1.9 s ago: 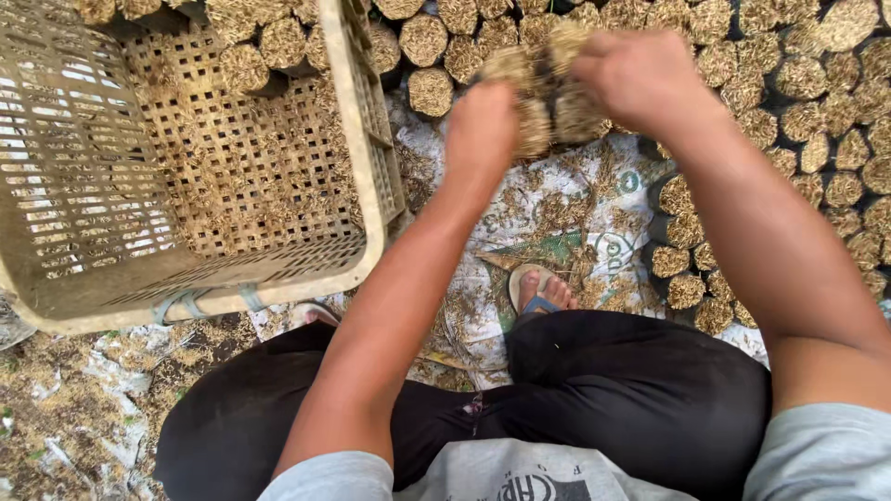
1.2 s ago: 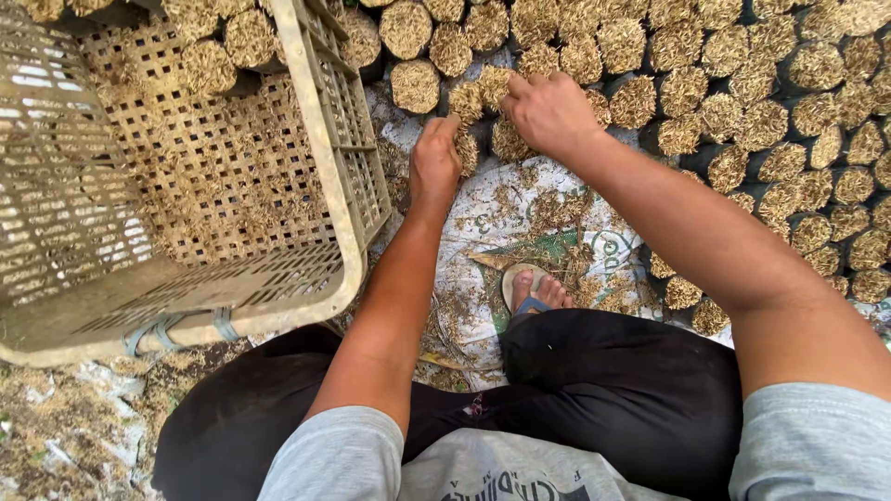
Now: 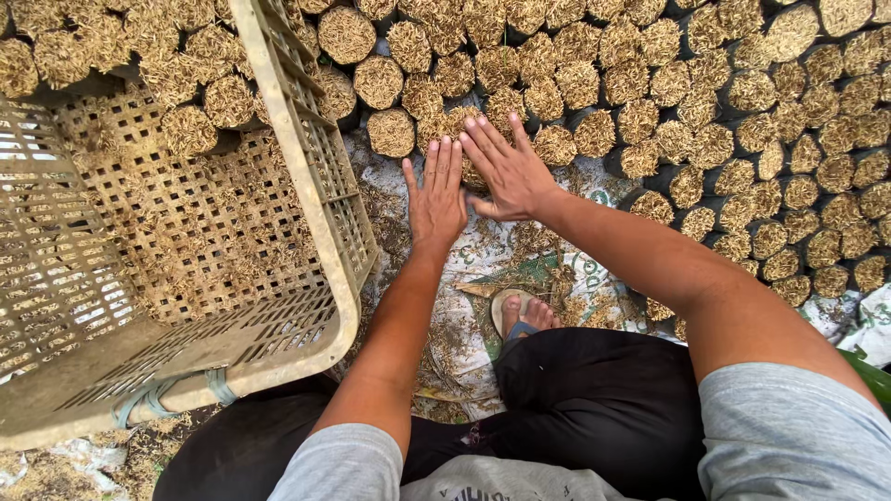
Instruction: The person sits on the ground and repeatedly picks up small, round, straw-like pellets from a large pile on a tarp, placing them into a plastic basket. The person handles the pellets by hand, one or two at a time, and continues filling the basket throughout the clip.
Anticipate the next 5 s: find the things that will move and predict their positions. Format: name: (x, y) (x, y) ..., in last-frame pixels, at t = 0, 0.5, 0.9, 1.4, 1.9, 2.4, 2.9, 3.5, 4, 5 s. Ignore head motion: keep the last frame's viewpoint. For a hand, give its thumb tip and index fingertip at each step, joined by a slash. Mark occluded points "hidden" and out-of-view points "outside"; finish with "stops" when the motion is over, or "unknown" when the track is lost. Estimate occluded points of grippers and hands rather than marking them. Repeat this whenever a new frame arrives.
pair of husk-filled black bags: hidden hidden (301, 165) (301, 165) (315, 175) (285, 142) (430, 234) (578, 178) (589, 183) (589, 183)
pair of husk-filled black bags: hidden hidden hidden hidden hidden hidden hidden (211, 118) (211, 118) (210, 99)
left hand: (458, 187)/(457, 142) (444, 171)/(458, 129) (493, 122)/(433, 44) (121, 215)/(131, 203) (179, 287)/(187, 268) (178, 291)/(191, 268) (173, 253)/(185, 233) (203, 254)/(214, 233) (224, 180)/(221, 173) (198, 102)/(202, 97)
right hand: (472, 196)/(470, 139) (473, 180)/(460, 121) (445, 13)/outside (214, 110)/(240, 112) (307, 141)/(331, 152) (285, 171)/(303, 171) (461, 239)/(485, 214) (586, 169)/(604, 167) (582, 202)/(588, 221) (258, 113)/(264, 104)

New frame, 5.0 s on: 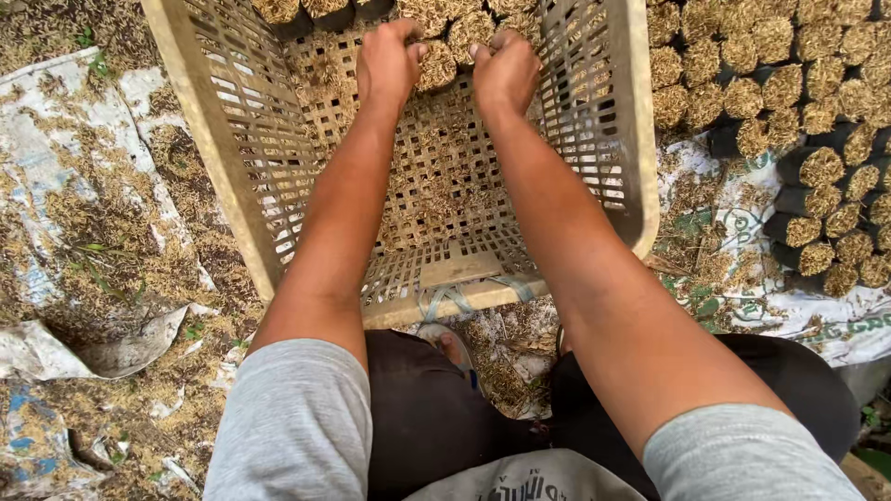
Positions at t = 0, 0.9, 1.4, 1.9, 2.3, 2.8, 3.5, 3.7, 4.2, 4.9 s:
pair of husk-filled black bags: (429, 46) (517, 11) (862, 175) (736, 239) (740, 232) (719, 229) (739, 221) (741, 221) (756, 219) (793, 202)
pair of husk-filled black bags: (490, 35) (708, 85) (765, 183) (765, 174) (749, 179) (743, 183) (743, 182) (744, 182) (749, 182) (757, 174)
left hand: (417, 48)/(418, 44) outside/(496, 1) (834, 155)/(867, 165) (711, 230)/(724, 233) (722, 221)/(733, 227) (695, 196)/(717, 179) (695, 196)/(704, 178) (695, 197)/(704, 179) (701, 196)/(723, 173) (717, 170)/(699, 190)
right hand: (484, 58)/(489, 50) (784, 77)/(784, 63) (769, 197)/(769, 197) (772, 200)/(783, 186) (747, 249)/(747, 238) (745, 231)/(728, 245) (744, 235)/(733, 245) (717, 245)/(711, 262) (720, 251)/(714, 264) (745, 227)/(733, 237)

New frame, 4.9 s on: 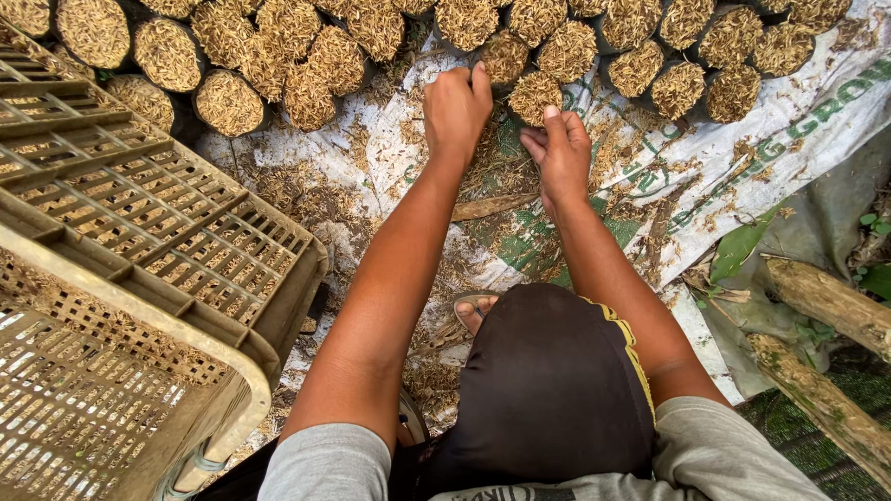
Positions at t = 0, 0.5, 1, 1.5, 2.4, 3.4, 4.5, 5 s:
pair of husk-filled black bags: (515, 42) (490, 44) stops
pair of husk-filled black bags: (252, 265) (252, 265) (252, 265) (252, 265) (252, 265) (252, 265) (164, 329) (314, 258)
left hand: (475, 63)/(477, 97) (439, 71)/(458, 80) (412, 192)/(430, 194) (443, 119)/(446, 95) (458, 140)/(437, 74) (52, 294)/(54, 289) (102, 254)/(104, 256) (58, 126)/(57, 136)
right hand: (553, 110)/(549, 129) (497, 154)/(506, 150) (433, 150)/(448, 137) (459, 77)/(472, 66) (491, 110)/(489, 58) outside/(46, 241) (159, 323)/(155, 307) (334, 274)/(342, 273)

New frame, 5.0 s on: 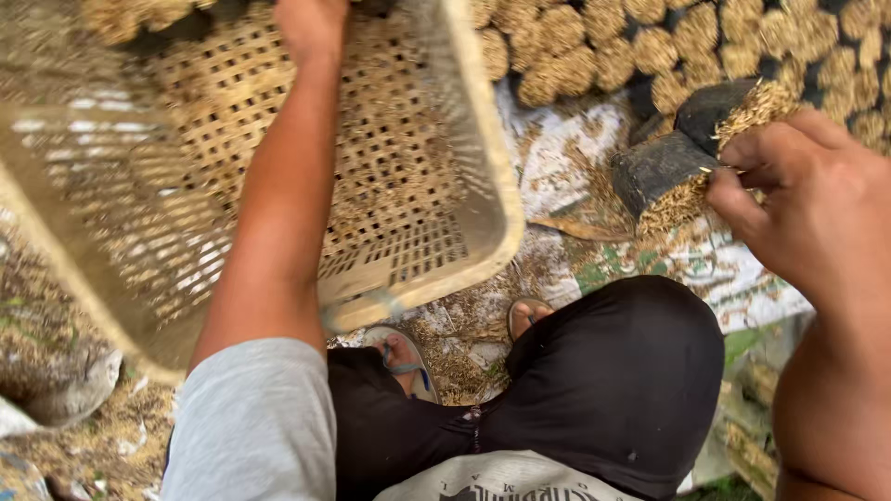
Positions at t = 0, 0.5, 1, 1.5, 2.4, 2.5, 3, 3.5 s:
pair of husk-filled black bags: (696, 153) (600, 121) (599, 108) stops
pair of husk-filled black bags: hidden outside (510, 118) (619, 207) (618, 150) (631, 146) (605, 144) (621, 159)
left hand: outside outside (484, 179)/(487, 152) (589, 214)/(600, 207) (600, 138)/(613, 134) (605, 146)/(614, 117) (563, 165)/(562, 125) (639, 180)/(624, 130)
right hand: (716, 166)/(733, 166) (619, 127)/(626, 128) (612, 111)/(616, 116) (620, 105)/(620, 111) (632, 139)/(638, 104) (632, 135)/(638, 100) (627, 135)/(634, 100) (609, 138)/(637, 86)

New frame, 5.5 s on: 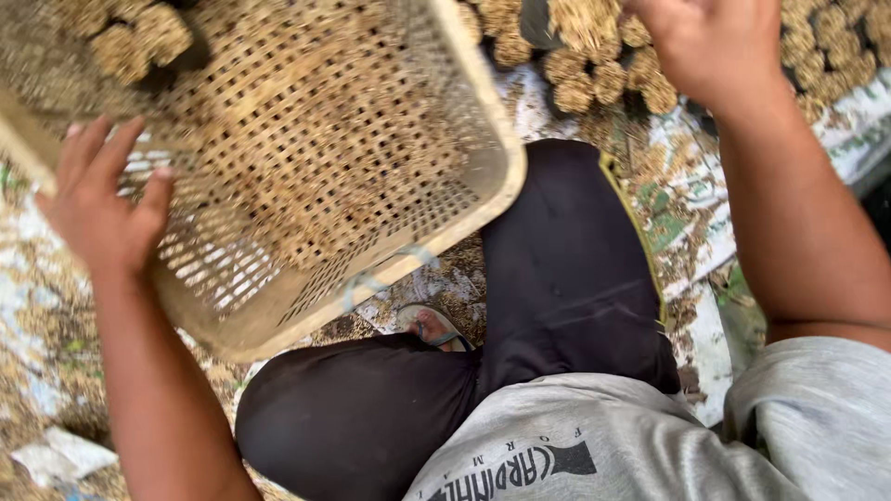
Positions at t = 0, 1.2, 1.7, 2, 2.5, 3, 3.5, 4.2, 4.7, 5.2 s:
pair of husk-filled black bags: hidden hidden hidden outside outside (776, 81) (718, 144) (682, 113) stops
pair of husk-filled black bags: (143, 45) (143, 45) (143, 45) (143, 45) (143, 45) (150, 47) (187, 60) (693, 80) (629, 160) (634, 148)
left hand: (174, 170)/(140, 133) (162, 176)/(138, 144) (158, 168)/(134, 128) (160, 175)/(149, 143) (176, 157)/(180, 165) (142, 56)/(143, 67) (251, 64)/(231, 63) (631, 97)/(654, 75) (621, 167)/(621, 165) (608, 154)/(606, 142)
right hand: (633, 5)/(641, 7) (605, 44)/(606, 44) unknown

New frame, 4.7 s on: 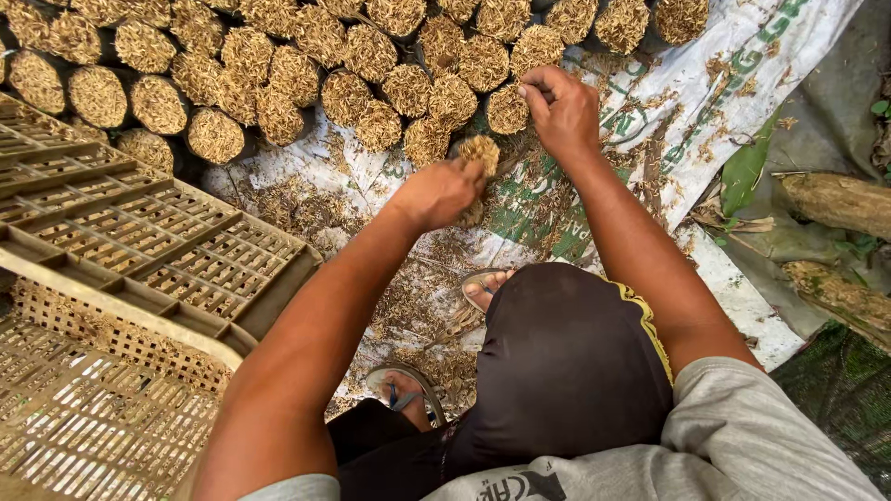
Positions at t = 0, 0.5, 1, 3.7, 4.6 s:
pair of husk-filled black bags: (473, 178) (469, 165) (478, 154) hidden (474, 152)
pair of husk-filled black bags: hidden hidden hidden outside (584, 142)
left hand: (470, 189)/(477, 178) (448, 181)/(438, 169) (457, 174)/(446, 174) outside (28, 268)/(16, 256)
right hand: (524, 87)/(525, 86) (524, 111)/(536, 84) (526, 88)/(571, 47) outside (595, 158)/(608, 153)

